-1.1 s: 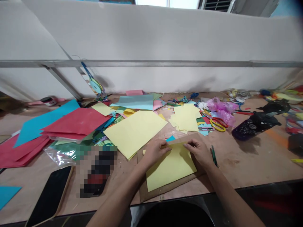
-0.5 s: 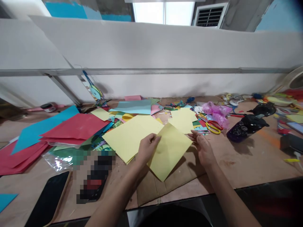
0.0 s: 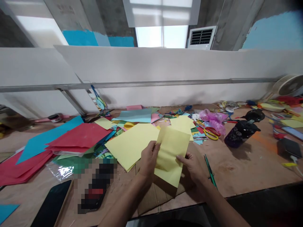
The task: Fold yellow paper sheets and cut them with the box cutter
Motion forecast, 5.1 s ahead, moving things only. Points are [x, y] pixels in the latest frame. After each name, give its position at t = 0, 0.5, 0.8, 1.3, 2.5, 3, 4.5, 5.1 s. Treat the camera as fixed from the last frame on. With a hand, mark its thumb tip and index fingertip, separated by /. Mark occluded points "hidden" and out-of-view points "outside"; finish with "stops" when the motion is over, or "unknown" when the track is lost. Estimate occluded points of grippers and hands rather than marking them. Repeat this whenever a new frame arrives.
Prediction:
small yellow paper sheets: [171, 155] [172, 157] [182, 137] [176, 133] [172, 169] [173, 171] stops
left hand: [159, 144]/[158, 148] [159, 145]/[159, 148] [157, 143]/[152, 135] [176, 150]/[174, 151] [154, 178]/[153, 161] [158, 165]/[160, 158] [158, 165]/[162, 151] [157, 167]/[162, 156]
right hand: [176, 156]/[174, 153] [178, 160]/[176, 158] [188, 145]/[187, 145] [180, 147]/[179, 147] [184, 170]/[181, 167] [190, 161]/[186, 154] [190, 158]/[189, 157] [190, 160]/[190, 162]

